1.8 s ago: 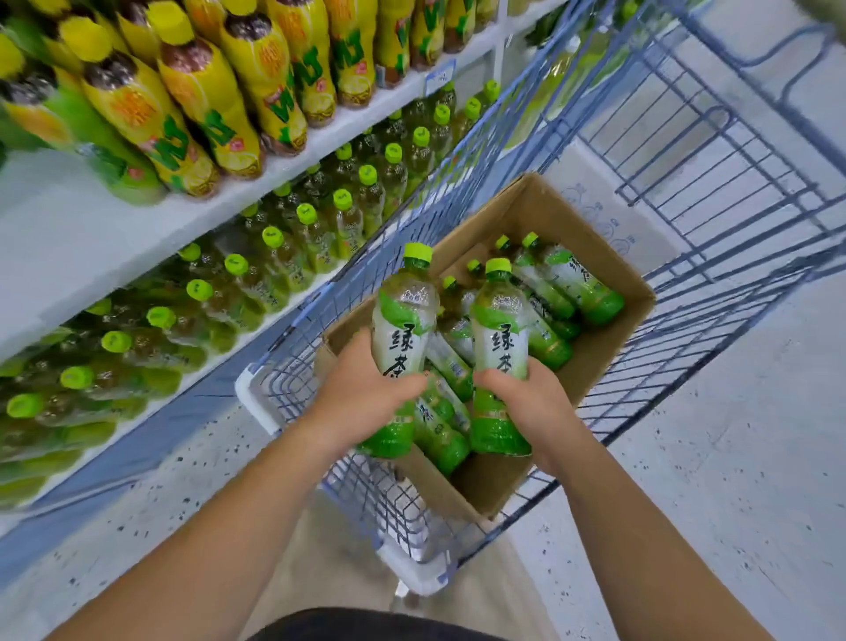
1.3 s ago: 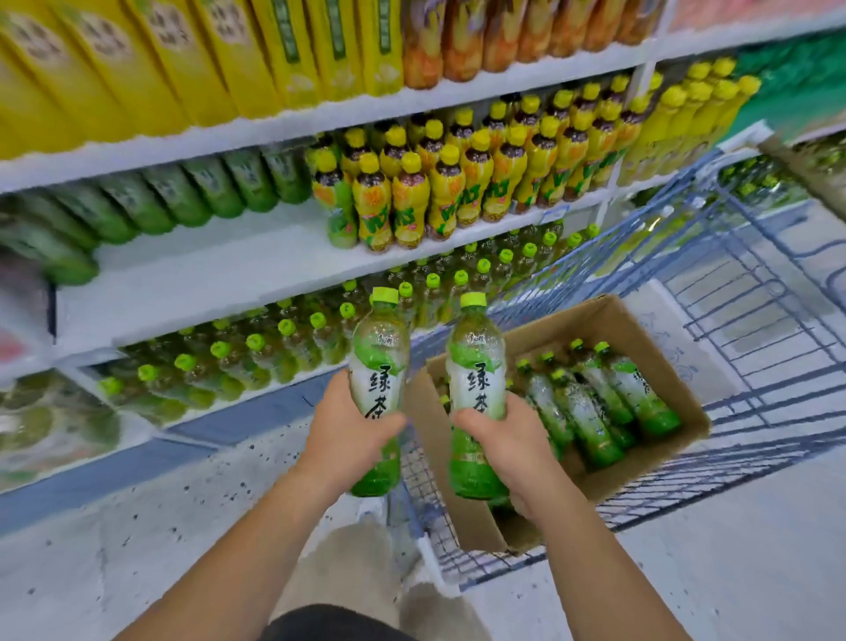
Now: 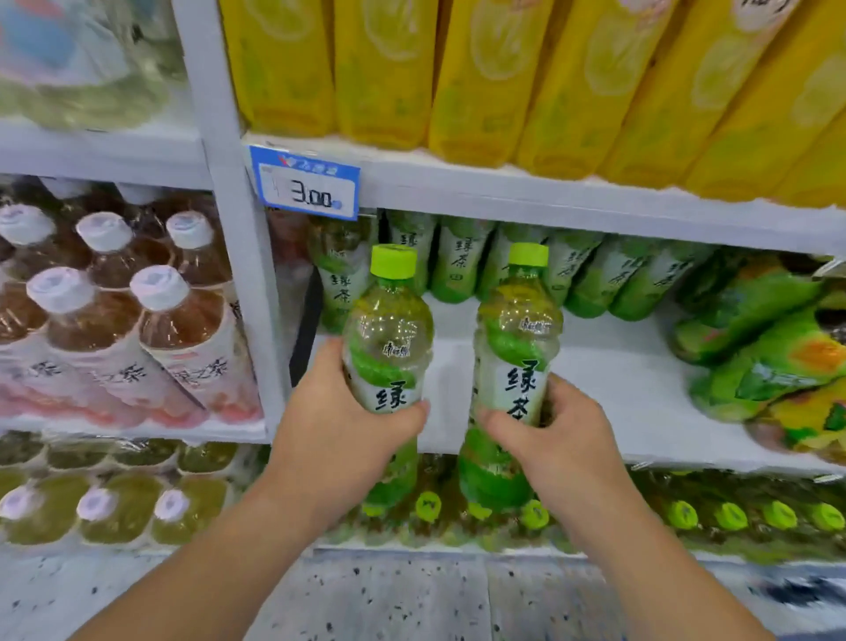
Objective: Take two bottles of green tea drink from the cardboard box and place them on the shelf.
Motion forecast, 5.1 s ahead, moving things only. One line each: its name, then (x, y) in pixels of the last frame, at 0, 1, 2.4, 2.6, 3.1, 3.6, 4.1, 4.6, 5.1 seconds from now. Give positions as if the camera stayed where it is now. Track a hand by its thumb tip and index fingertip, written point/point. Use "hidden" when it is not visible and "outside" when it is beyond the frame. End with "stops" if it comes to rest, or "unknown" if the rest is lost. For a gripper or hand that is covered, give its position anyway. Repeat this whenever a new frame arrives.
green tea bottle: (387, 377) (401, 326) (408, 262) (409, 262) (407, 268) (407, 278) (407, 278) (407, 278) hidden
green tea bottle: (513, 377) (509, 345) (472, 268) (472, 267) (470, 274) (463, 286) (463, 286) (463, 286) hidden
left hand: (433, 399)/(388, 351) (415, 393)/(394, 357) (413, 318)/(388, 317) (411, 319)/(390, 319) (399, 321)/(377, 316) (404, 383)/(385, 392) outside unknown
right hand: (479, 417)/(491, 393) (476, 407)/(498, 371) (450, 323)/(462, 308) (450, 323)/(463, 308) (451, 323)/(465, 302) (489, 396)/(484, 400) outside unknown

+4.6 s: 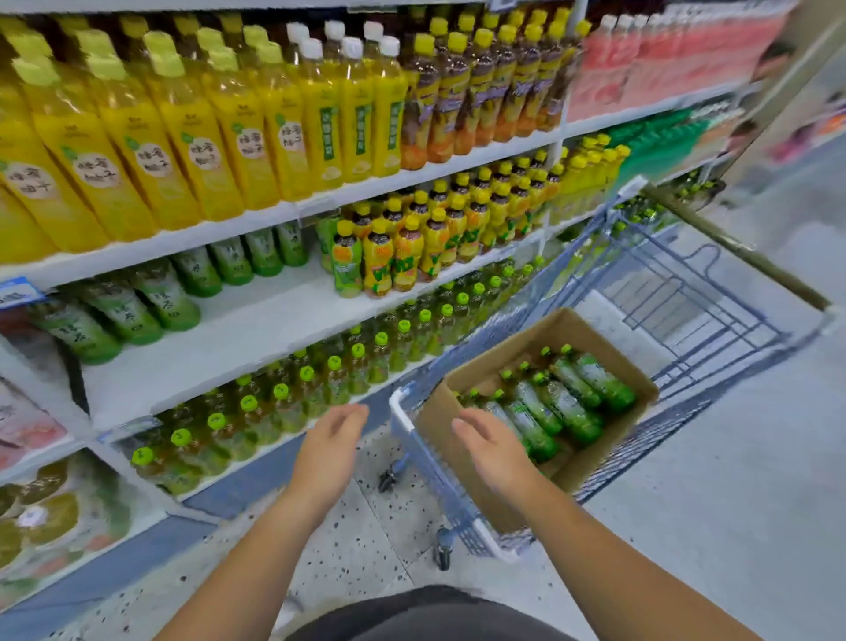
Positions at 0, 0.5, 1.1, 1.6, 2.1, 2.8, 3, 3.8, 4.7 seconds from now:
green tea bottle: hidden (497, 456) (497, 456) (493, 442) (508, 384) (467, 383) (464, 379) (470, 375) (238, 380)
green tea bottle: hidden (482, 426) (482, 426) (482, 426) (482, 426) (474, 422) (473, 422) (535, 390) (327, 351)
left hand: (371, 402)/(376, 403) (498, 399)/(497, 402) (486, 380)/(483, 387) (488, 394)/(481, 390) (527, 379)/(505, 380) (477, 381)/(468, 368) (474, 380)/(465, 365) (489, 379)/(468, 359) (267, 380)/(241, 362)
right hand: (461, 420)/(463, 412) (575, 413)/(570, 413) (509, 441)/(514, 439) (502, 447)/(509, 444) (520, 399)/(516, 384) (470, 440)/(487, 422) (474, 443)/(487, 426) (522, 397)/(528, 382) (312, 366)/(317, 345)

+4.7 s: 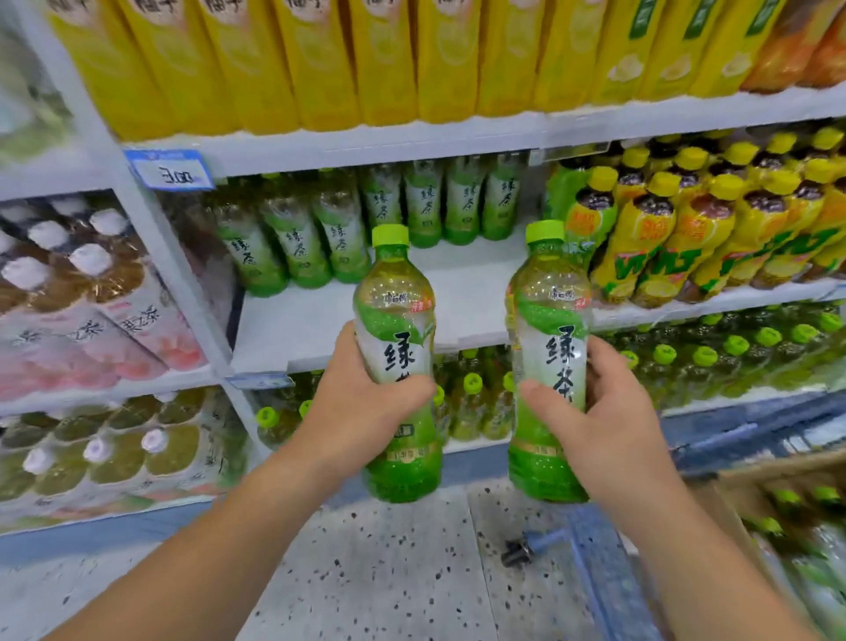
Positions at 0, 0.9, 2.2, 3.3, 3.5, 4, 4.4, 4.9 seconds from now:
green tea bottle: (397, 366) (379, 263) (383, 247) (386, 225) stops
green tea bottle: (550, 363) (460, 264) (443, 234) (432, 216) stops
left hand: (440, 382)/(409, 337) (405, 279)/(385, 246) (402, 284)/(373, 261) (396, 270)/(380, 282) (399, 268)/(382, 286) (398, 267)/(384, 277) (399, 269)/(389, 266) (388, 310)/(393, 311)
right hand: (519, 384)/(538, 349) (435, 282)/(459, 251) (425, 274)/(442, 260) (428, 263)/(432, 245) (427, 263)/(433, 247) (427, 261)/(433, 245) (434, 260)/(449, 240) (447, 302)/(456, 293)

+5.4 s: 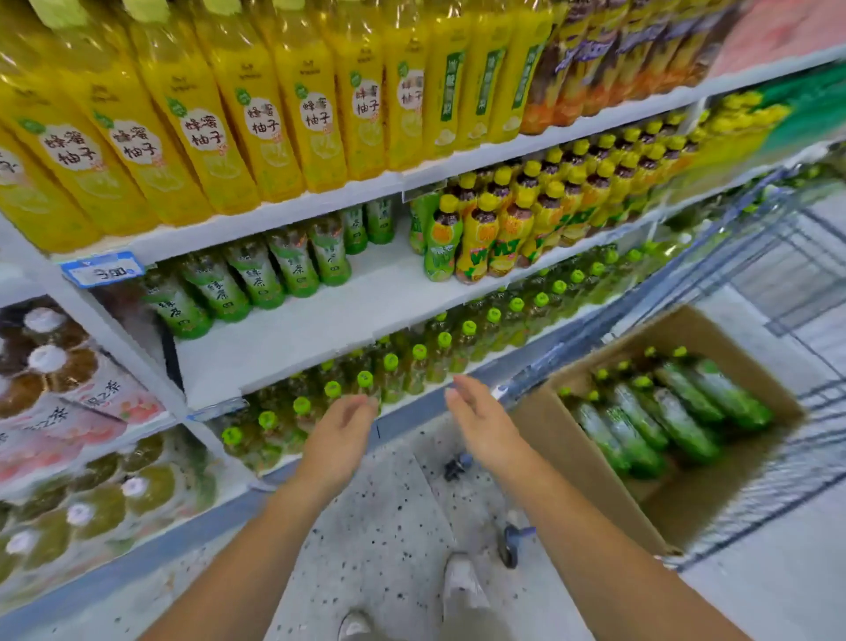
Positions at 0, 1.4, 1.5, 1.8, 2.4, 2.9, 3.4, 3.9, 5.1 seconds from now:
green tea bottle: (677, 420) (677, 420) (677, 420) (675, 419) (672, 421) (674, 413) (669, 402) (611, 402) (328, 322)
green tea bottle: (726, 391) (726, 391) (726, 391) (717, 379) (718, 389) (713, 389) (721, 381) (687, 376) (407, 317)
left hand: (370, 395)/(377, 396) (687, 431)/(662, 428) (690, 429)/(661, 424) (688, 420)/(670, 429) (697, 419)/(663, 416) (691, 413)/(678, 408) (705, 405)/(681, 396) (634, 406)/(623, 390) (350, 337)/(328, 314)
right hand: (449, 387)/(454, 372) (733, 402)/(731, 390) (735, 397)/(737, 388) (728, 400)/(739, 394) (720, 406)/(733, 395) (706, 406)/(725, 390) (715, 400)/(728, 391) (669, 390)/(674, 377) (380, 333)/(399, 315)

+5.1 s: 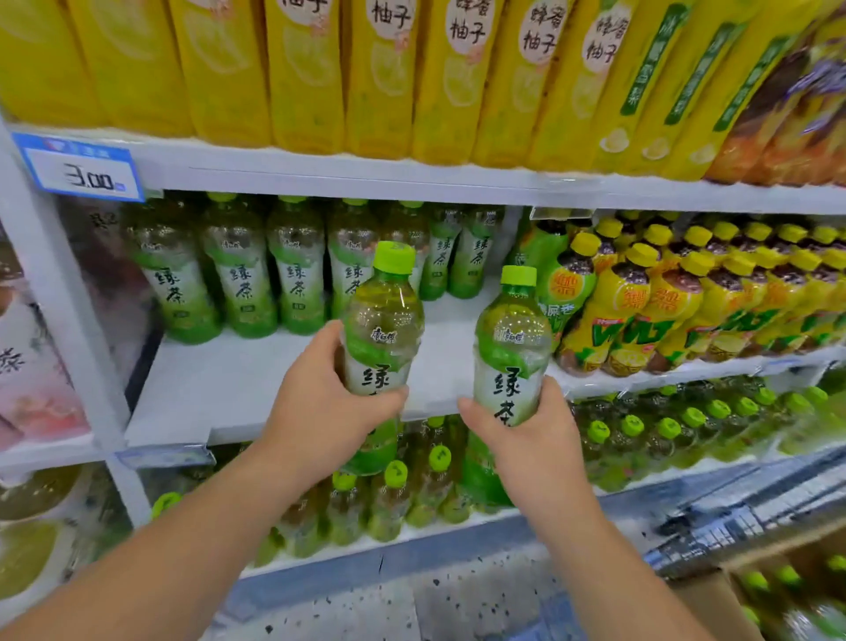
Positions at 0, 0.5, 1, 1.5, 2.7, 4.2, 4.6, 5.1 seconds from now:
green tea bottle: (378, 357) (419, 319) (424, 314) (446, 283) (453, 271) stops
green tea bottle: (506, 383) (504, 326) (494, 316) (494, 283) (494, 265) stops
left hand: (409, 390)/(386, 339) (443, 335)/(429, 307) (441, 368)/(423, 338) (457, 334)/(424, 320) (458, 311)/(439, 311) (438, 336)/(425, 331) (449, 402)/(439, 410) outside/(580, 608)
right hand: (457, 397)/(495, 376) (469, 333)/(505, 316) (473, 347)/(508, 324) (480, 315)/(496, 318) (486, 314)/(495, 299) (479, 333)/(485, 323) (506, 398)/(505, 391) outside/(761, 609)

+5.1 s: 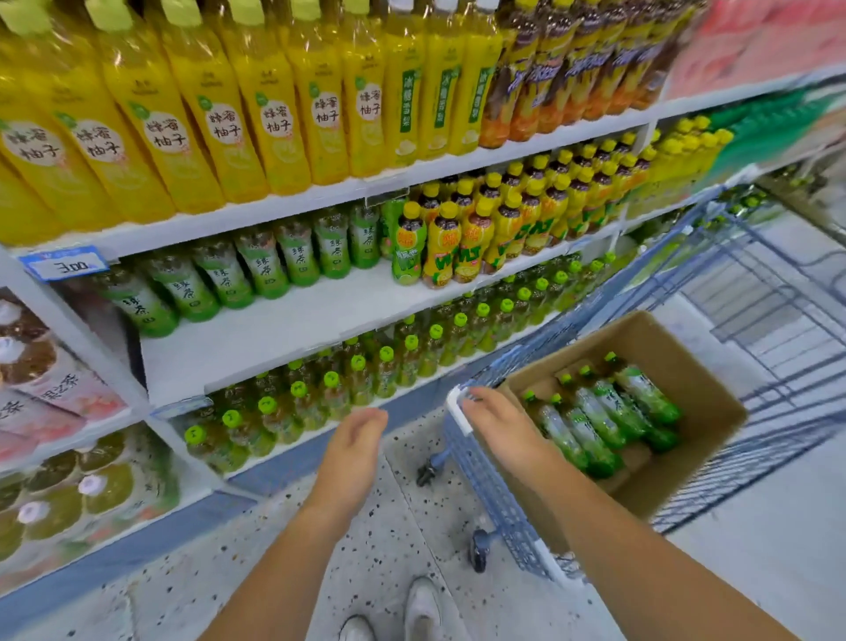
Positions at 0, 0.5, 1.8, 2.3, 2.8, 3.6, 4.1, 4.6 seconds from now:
green tea bottle: hidden hidden (524, 460) (519, 463) (558, 458) (556, 407) (343, 422) (171, 430)
green tea bottle: hidden hidden (559, 463) (561, 467) (592, 454) (615, 373) (433, 394) (282, 393)
left hand: (382, 410)/(381, 405) (507, 451)/(502, 435) (554, 470)/(520, 473) (540, 484)/(516, 476) (572, 466)/(561, 467) (589, 423)/(537, 400) (375, 446)/(334, 414) (220, 442)/(184, 431)
right hand: (464, 396)/(467, 388) (601, 444)/(597, 425) (578, 480)/(576, 485) (574, 488)/(577, 488) (600, 465)/(593, 463) (621, 397)/(588, 383) (423, 445)/(408, 404) (263, 434)/(269, 400)

